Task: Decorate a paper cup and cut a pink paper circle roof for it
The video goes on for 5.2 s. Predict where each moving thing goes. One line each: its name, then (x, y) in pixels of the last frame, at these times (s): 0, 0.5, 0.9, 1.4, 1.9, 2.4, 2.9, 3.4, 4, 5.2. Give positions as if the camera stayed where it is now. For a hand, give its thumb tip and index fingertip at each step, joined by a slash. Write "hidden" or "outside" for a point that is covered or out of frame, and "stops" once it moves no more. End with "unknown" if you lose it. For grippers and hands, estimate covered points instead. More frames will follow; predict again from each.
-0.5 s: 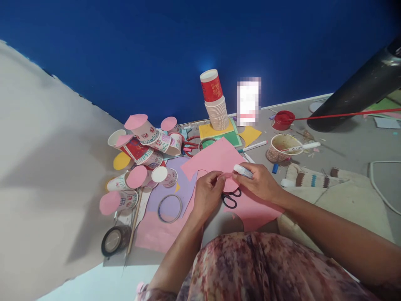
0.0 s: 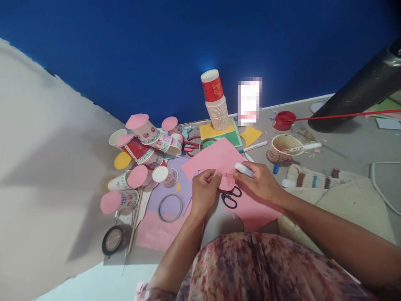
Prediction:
pink paper circle: (226, 180) (230, 181) (232, 185) (232, 179) (230, 180) (229, 184) (226, 183) (226, 184) (226, 183) (229, 187)
white glue stick: (244, 170) (242, 172) (241, 173) (247, 167) (245, 170) (242, 173) (244, 172) (247, 174) (251, 192) (247, 175)
left hand: (221, 174)/(223, 177) (223, 177)/(228, 176) (226, 179)/(229, 185) (232, 181)/(228, 182) (230, 183)/(229, 190) (230, 181)/(229, 177) (227, 178)/(225, 180) (228, 176)/(226, 177) (230, 178)/(227, 178) (229, 178)/(229, 183)
right hand: (235, 173)/(242, 179) (232, 175)/(237, 179) (233, 176)/(235, 176) (237, 170)/(246, 177) (236, 172)/(243, 178) (234, 176)/(242, 183) (233, 175)/(241, 182) (232, 176)/(237, 181) (235, 190)/(233, 189) (233, 177)/(240, 184)

